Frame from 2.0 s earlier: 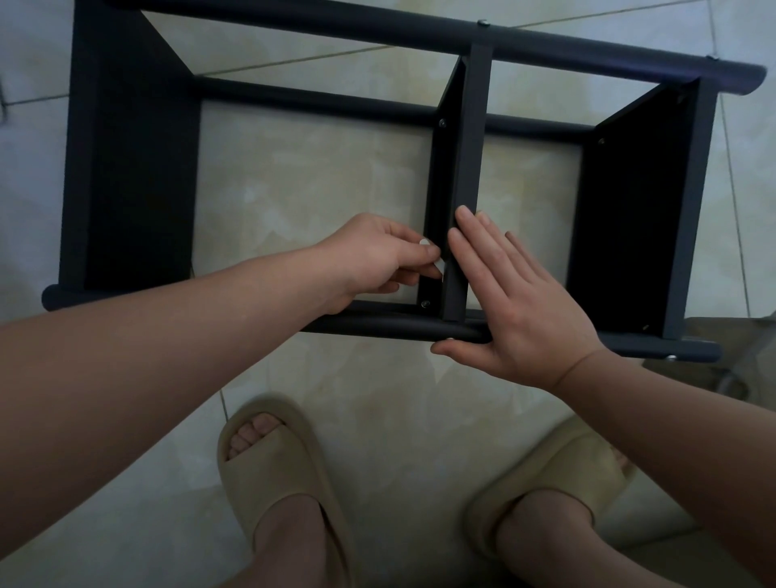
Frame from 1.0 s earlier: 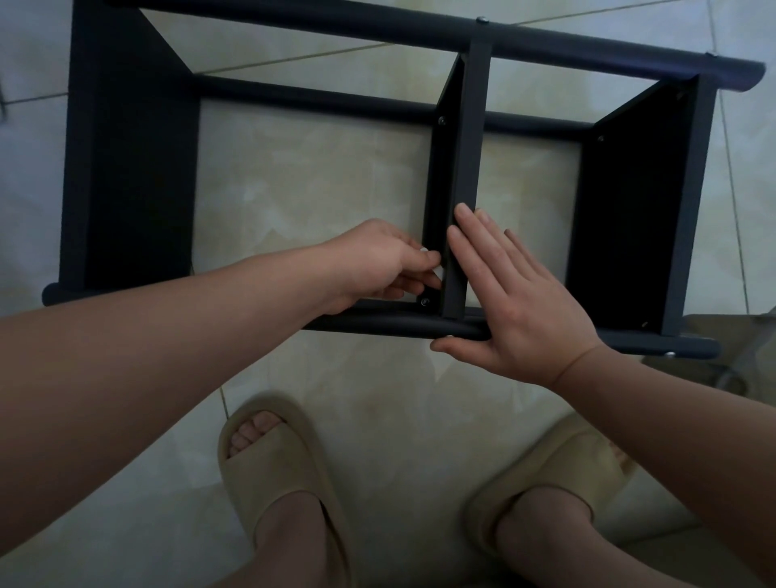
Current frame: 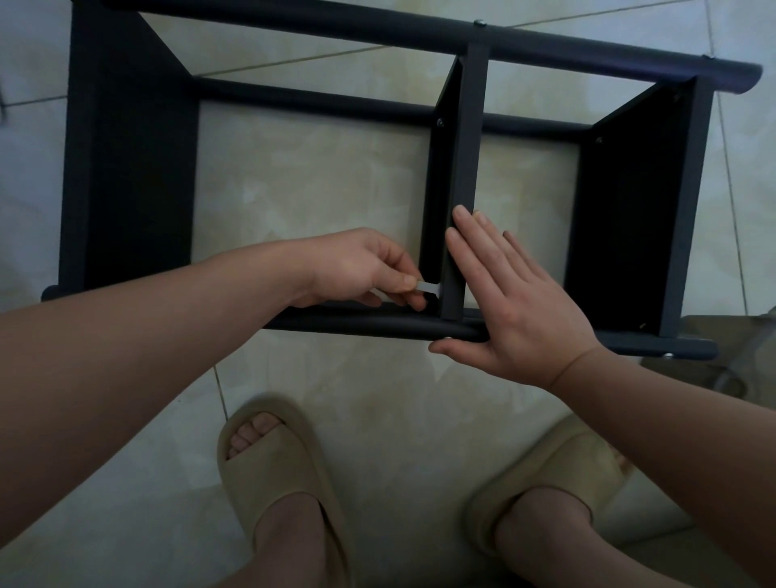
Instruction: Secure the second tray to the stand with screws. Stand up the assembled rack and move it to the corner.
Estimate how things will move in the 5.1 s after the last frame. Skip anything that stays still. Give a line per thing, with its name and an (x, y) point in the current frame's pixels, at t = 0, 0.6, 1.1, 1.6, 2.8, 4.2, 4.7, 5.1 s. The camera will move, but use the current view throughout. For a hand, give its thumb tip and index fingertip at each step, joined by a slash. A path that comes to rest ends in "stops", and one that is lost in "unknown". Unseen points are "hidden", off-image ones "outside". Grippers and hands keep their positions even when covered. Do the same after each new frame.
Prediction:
black three-tier rack: (452, 187) (451, 189) (496, 187) (496, 187) (496, 187) (534, 197) outside outside
small silver wrench: (426, 287) (426, 296) (507, 276) outside outside hidden hidden hidden
left hand: (415, 284)/(420, 290) (412, 299)/(415, 306) (459, 247)/(469, 272) outside (686, 351)/(657, 333) outside unknown
right hand: (429, 334)/(457, 228) (430, 338)/(454, 229) (561, 325)/(593, 188) outside outside outside unknown

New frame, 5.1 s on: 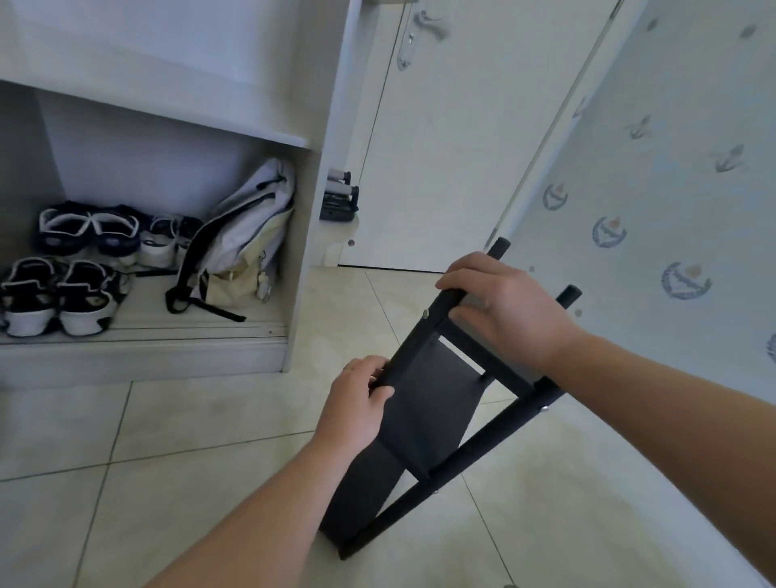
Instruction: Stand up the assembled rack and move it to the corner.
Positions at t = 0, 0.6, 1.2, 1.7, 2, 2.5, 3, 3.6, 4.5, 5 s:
black three-tier rack: (427, 406) (388, 388) (389, 391) (402, 380) (402, 380) (402, 380) (402, 380) (402, 380) (433, 299) (490, 246)
left hand: (387, 385)/(393, 369) (332, 359)/(329, 336) (340, 400)/(322, 367) (288, 586)/(263, 497) (211, 576)/(191, 507) (179, 528)/(149, 477) (324, 314)/(259, 291) (409, 287)/(370, 326) (429, 174)/(403, 188) (506, 134)/(486, 141)
right hand: (460, 310)/(440, 288) (366, 270)/(349, 250) (378, 326)/(382, 267) outside/(382, 492) outside/(303, 508) (239, 520)/(276, 440) (474, 247)/(466, 215) (493, 255)/(495, 241) (517, 167)/(514, 195) (584, 159)/(580, 177)

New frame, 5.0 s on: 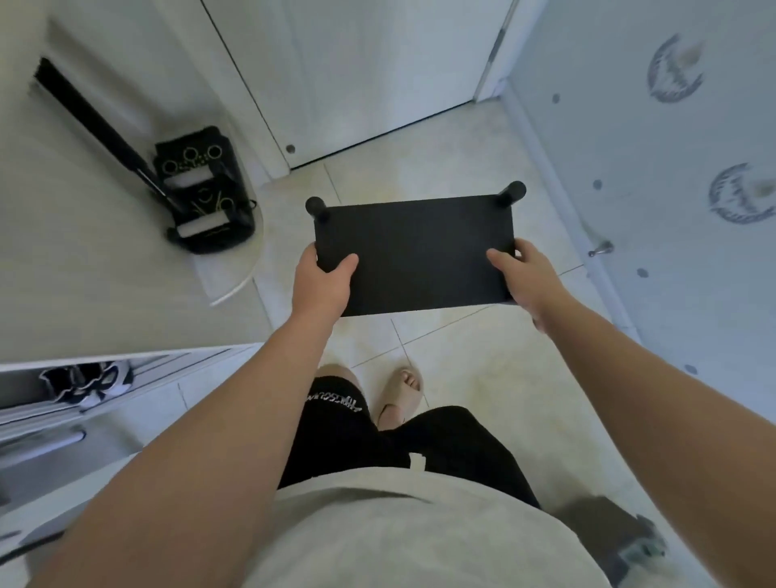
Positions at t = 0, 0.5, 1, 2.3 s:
black three-tier rack: (415, 255) (489, 178) (542, 161) (599, 148)
left hand: (351, 252)/(333, 242) (465, 88)/(457, 83) (566, 41)/(560, 40) (636, 33)/(628, 29)
right hand: (491, 250)/(498, 244) (575, 141)/(581, 150) (634, 126)/(636, 143) (673, 102)/(678, 119)

